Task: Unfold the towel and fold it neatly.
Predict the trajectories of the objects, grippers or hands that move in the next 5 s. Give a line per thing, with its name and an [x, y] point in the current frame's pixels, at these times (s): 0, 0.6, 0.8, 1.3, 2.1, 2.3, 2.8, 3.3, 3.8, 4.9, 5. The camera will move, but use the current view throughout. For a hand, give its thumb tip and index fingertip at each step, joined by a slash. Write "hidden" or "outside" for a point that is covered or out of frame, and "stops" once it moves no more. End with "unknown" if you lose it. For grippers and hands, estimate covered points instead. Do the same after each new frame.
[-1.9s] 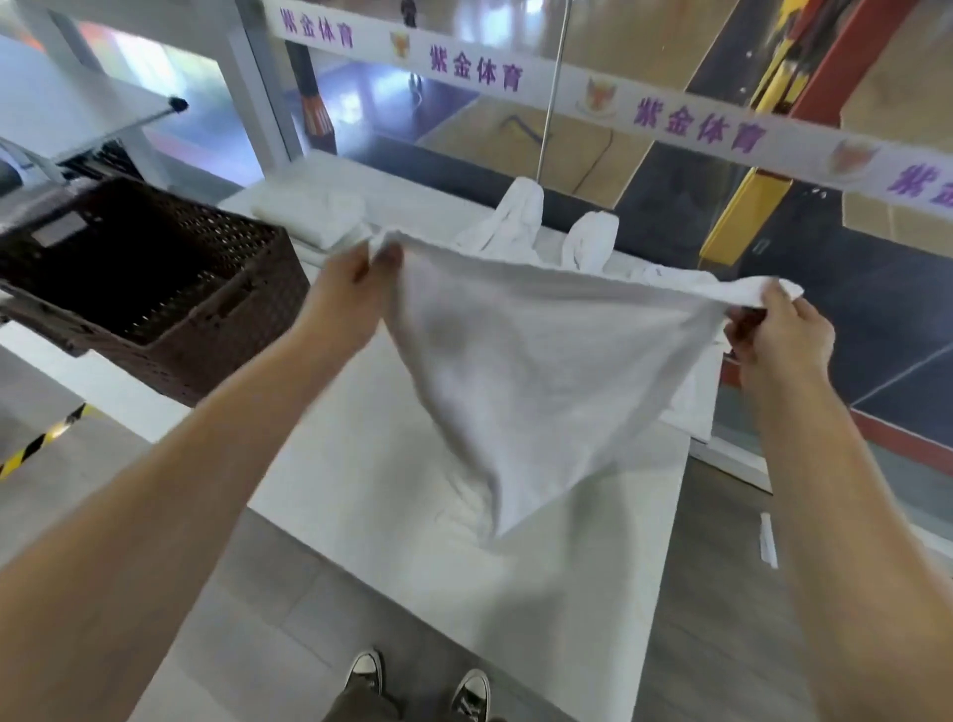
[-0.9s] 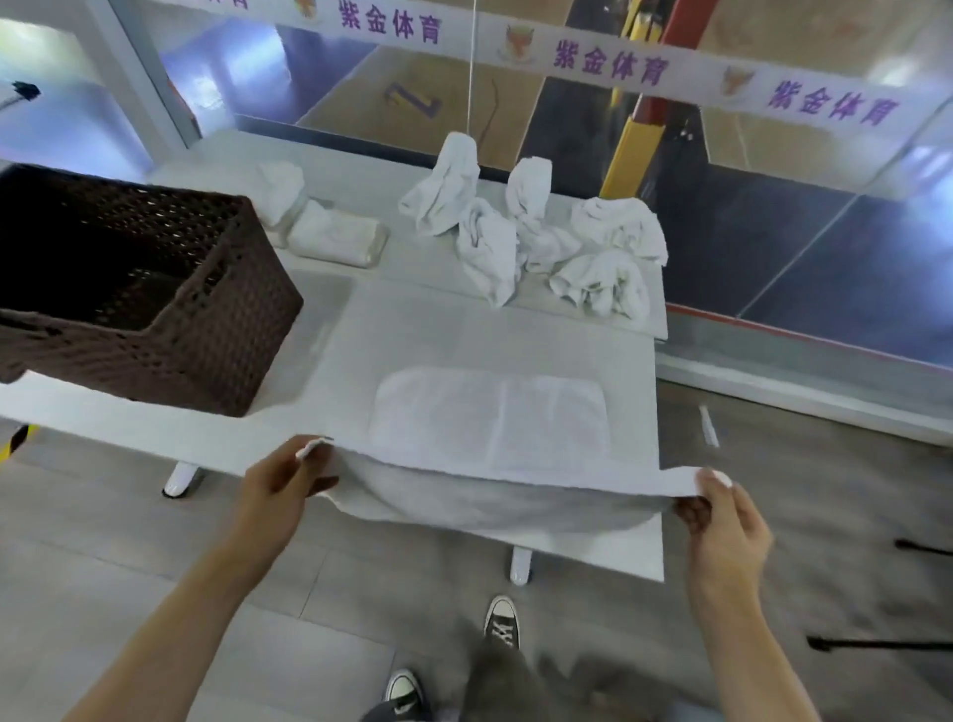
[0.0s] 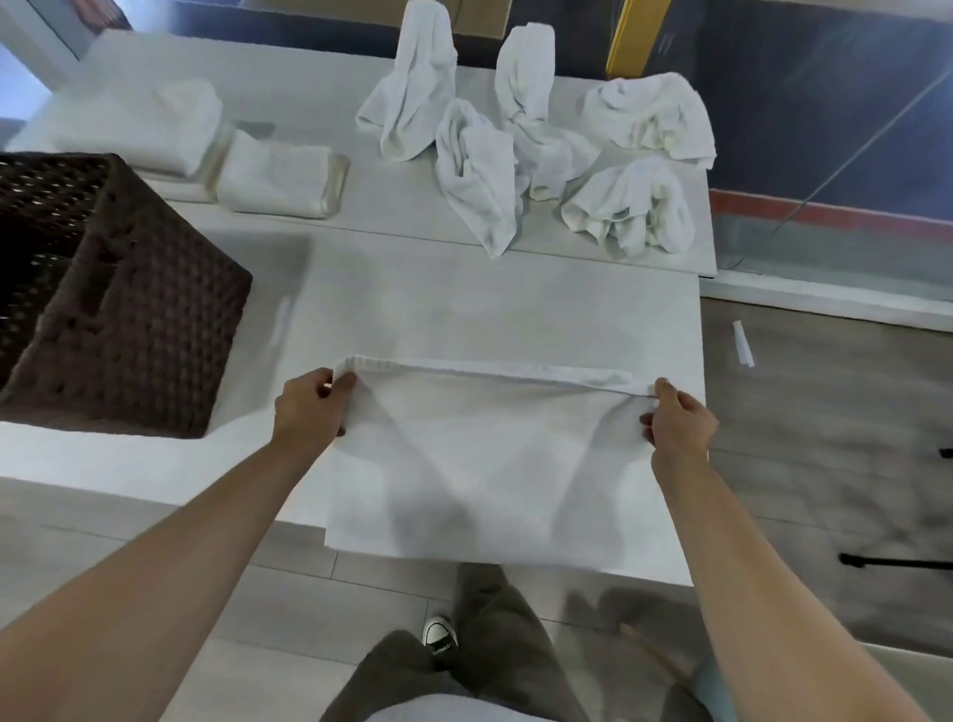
white towel: [491, 464] [484, 442] [490, 440] [474, 400] [452, 387] [441, 395] [428, 413] [467, 401] [482, 390] [446, 377] [447, 379]
left hand: [348, 371]/[343, 400] [370, 387]/[359, 355] [381, 395]/[385, 346] [359, 421]/[343, 402] [319, 426]/[338, 401] [302, 440]/[315, 443] [305, 471]/[315, 453] [389, 335]/[383, 356] [414, 335]/[399, 327] [394, 469]/[425, 413] [400, 477]/[426, 414]
right hand: [660, 382]/[652, 400] [595, 408]/[599, 402] [524, 503]/[541, 482] [515, 447]/[532, 403] [441, 575]/[442, 508] [446, 567]/[438, 527] [504, 513]/[495, 505] [574, 415]/[578, 399] [580, 361]/[590, 361] [518, 386]/[528, 401] [521, 385]/[527, 379]

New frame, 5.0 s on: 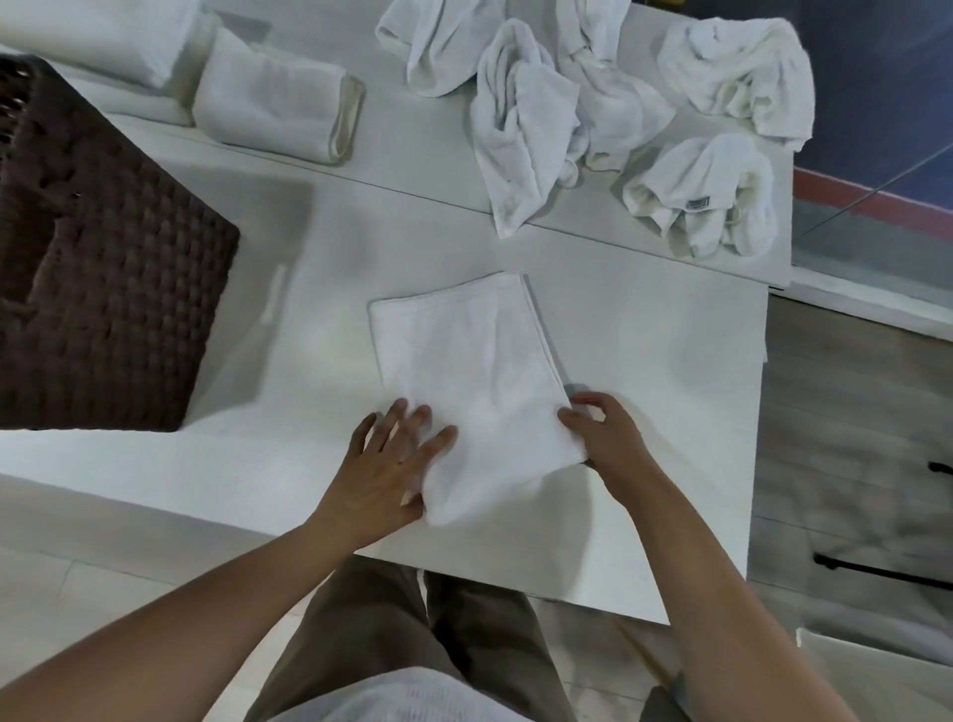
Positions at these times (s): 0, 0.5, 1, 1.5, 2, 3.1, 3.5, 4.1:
white towel: [474, 390] [480, 382] [466, 361] [472, 363] [469, 439] [255, 2] [256, 30] [277, 79]
left hand: [411, 499]/[445, 429] [436, 455]/[444, 429] [401, 343]/[388, 393] [404, 356]/[409, 332] [426, 423]/[407, 429] outside outside [220, 77]/[240, 35]
right hand: [562, 409]/[567, 400] [579, 435]/[562, 411] [542, 334]/[544, 340] [559, 335]/[560, 348] [525, 399]/[530, 393] [310, 1]/[326, 7] [308, 41]/[313, 45] [294, 76]/[325, 46]

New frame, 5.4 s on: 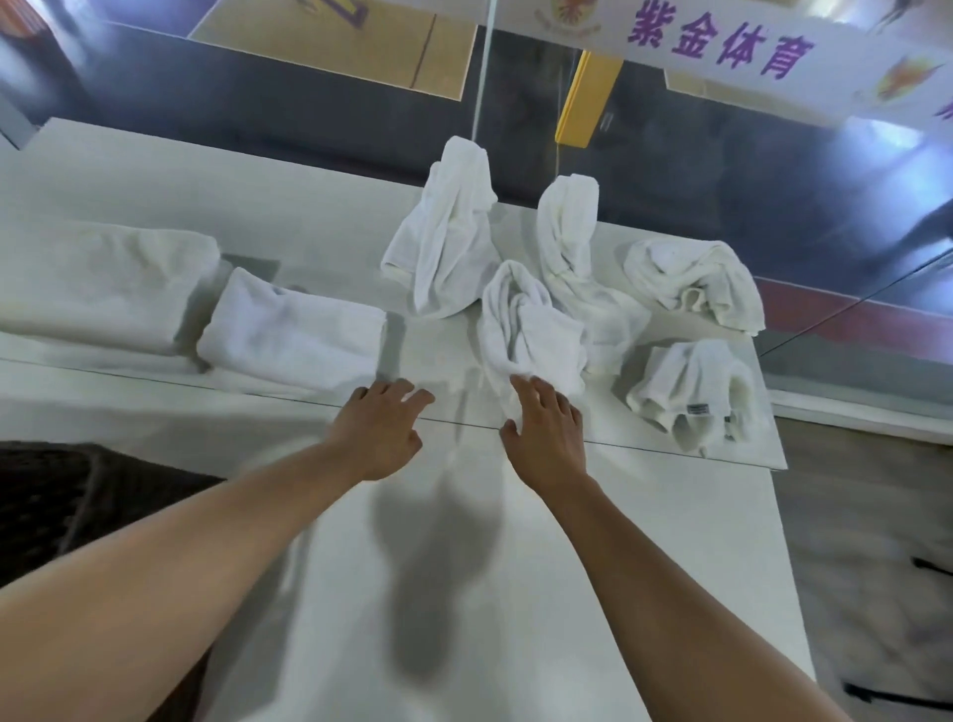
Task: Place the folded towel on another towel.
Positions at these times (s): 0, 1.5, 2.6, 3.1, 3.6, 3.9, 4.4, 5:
white towel with gray smudges: [532, 335] [510, 524] outside outside outside outside [542, 624] [522, 607]
left hand: [414, 429]/[430, 391] [459, 660]/[465, 642] outside outside outside [319, 613]/[325, 584] [399, 687]/[382, 621] [504, 713]/[509, 641]
right hand: [513, 422]/[519, 376] [576, 600]/[572, 581] unknown

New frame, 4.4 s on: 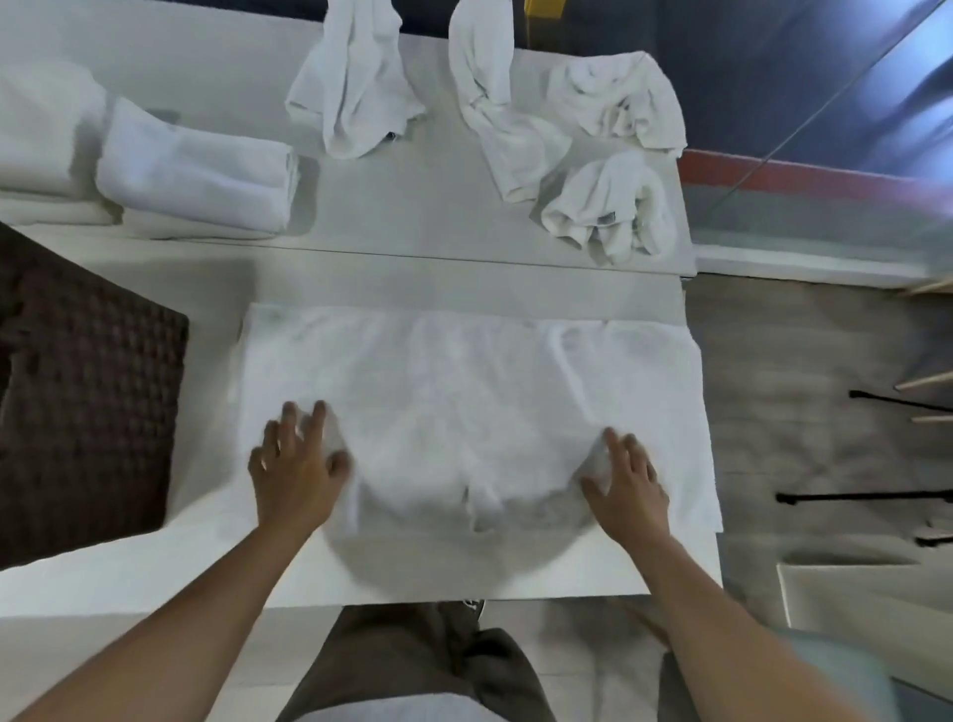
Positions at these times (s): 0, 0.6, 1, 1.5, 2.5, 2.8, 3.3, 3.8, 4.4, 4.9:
white towel with gray smudges: [469, 420] [454, 407] [476, 417] [509, 443] [512, 458] [436, 426] [334, 419] [346, 412] [371, 421] [402, 499]
left hand: [339, 462]/[319, 416] [426, 470]/[430, 421] [621, 583]/[630, 541] [649, 613]/[655, 562] [568, 540]/[589, 563] [403, 518]/[429, 528] [211, 471]/[221, 490] [225, 480]/[195, 474] [247, 526]/[237, 516] [282, 629]/[291, 597]
right hand: [584, 482]/[614, 432] [621, 474]/[629, 438] [700, 437]/[695, 408] [692, 399]/[699, 379] [628, 296]/[626, 276] [492, 248]/[472, 243] [313, 249]/[306, 247] [359, 348]/[356, 318] [474, 511]/[480, 521] [537, 582]/[528, 552]

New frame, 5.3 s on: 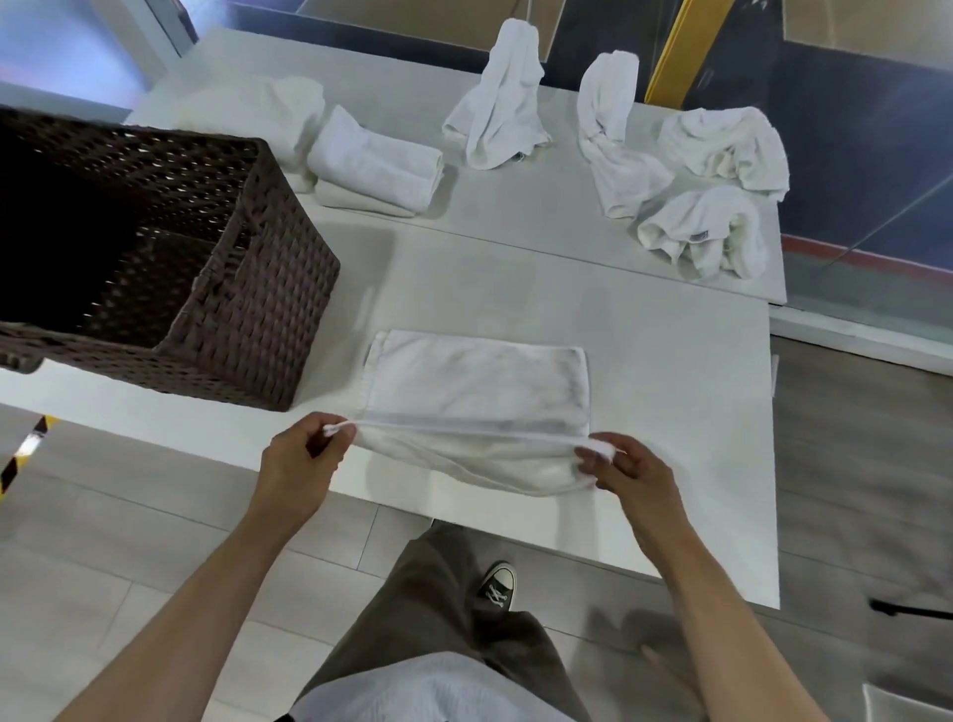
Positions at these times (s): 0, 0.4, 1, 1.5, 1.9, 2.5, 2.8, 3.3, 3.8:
white towel with gray smudges: [474, 409] [478, 385] [479, 373] [472, 374] [515, 395] [543, 469] [537, 465] [534, 442] [543, 445]
left hand: [350, 425]/[350, 432] [381, 341]/[373, 351] [403, 336]/[394, 318] [459, 436]/[466, 403] [466, 494]/[499, 439] [512, 553]/[523, 510] [503, 488]/[495, 510] [496, 415]/[492, 402] [498, 429]/[494, 409]
right hand: [589, 467]/[590, 440] [591, 396]/[590, 393] [577, 355]/[581, 336] [557, 392]/[553, 360] [561, 465]/[572, 466] [594, 524]/[568, 507] [589, 543]/[571, 517] [580, 439]/[590, 451] [600, 452]/[614, 460]

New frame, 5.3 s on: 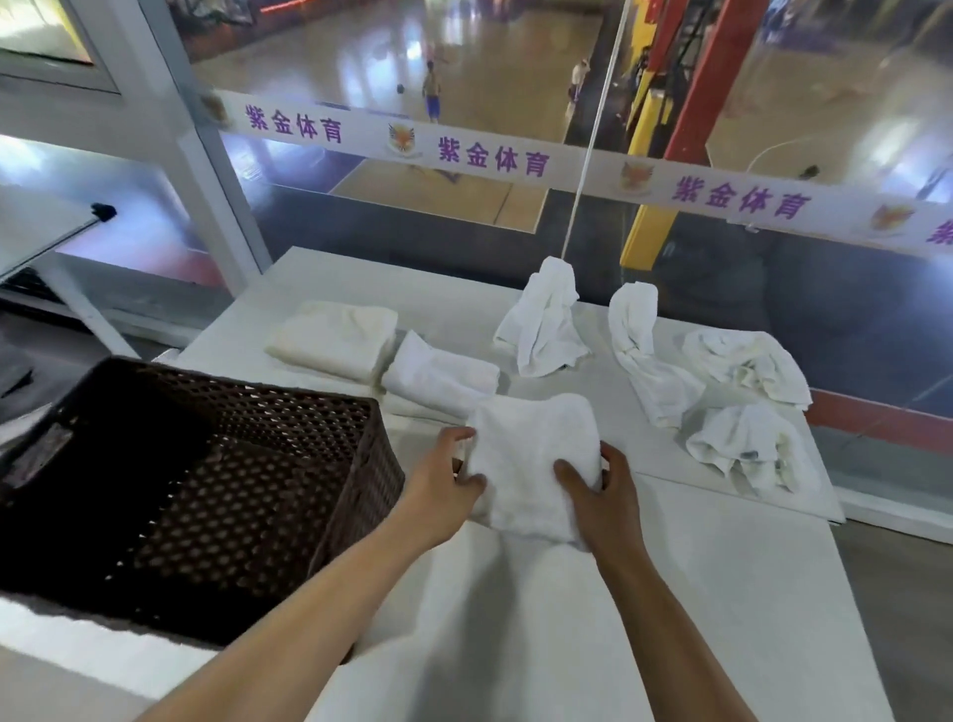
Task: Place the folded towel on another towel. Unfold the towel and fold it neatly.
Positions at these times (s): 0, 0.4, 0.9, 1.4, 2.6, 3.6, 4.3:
white towel with gray smudges: [533, 462] [488, 370] [446, 346] [438, 366] stops
crumpled white towel: [542, 322] [542, 322] [542, 322] [542, 322] [542, 322] [536, 336] [556, 474]
left hand: [479, 475]/[472, 432] [439, 364]/[468, 340] [399, 353]/[419, 344] [397, 373]/[416, 362] [524, 398]/[532, 389] [555, 411]/[556, 377] [548, 615]/[557, 567]
right hand: [559, 463]/[589, 442] [512, 376]/[543, 342] [467, 356]/[479, 330] [448, 381]/[465, 363] [569, 411]/[578, 389] [591, 434]/[602, 408] [613, 443]/[609, 406]

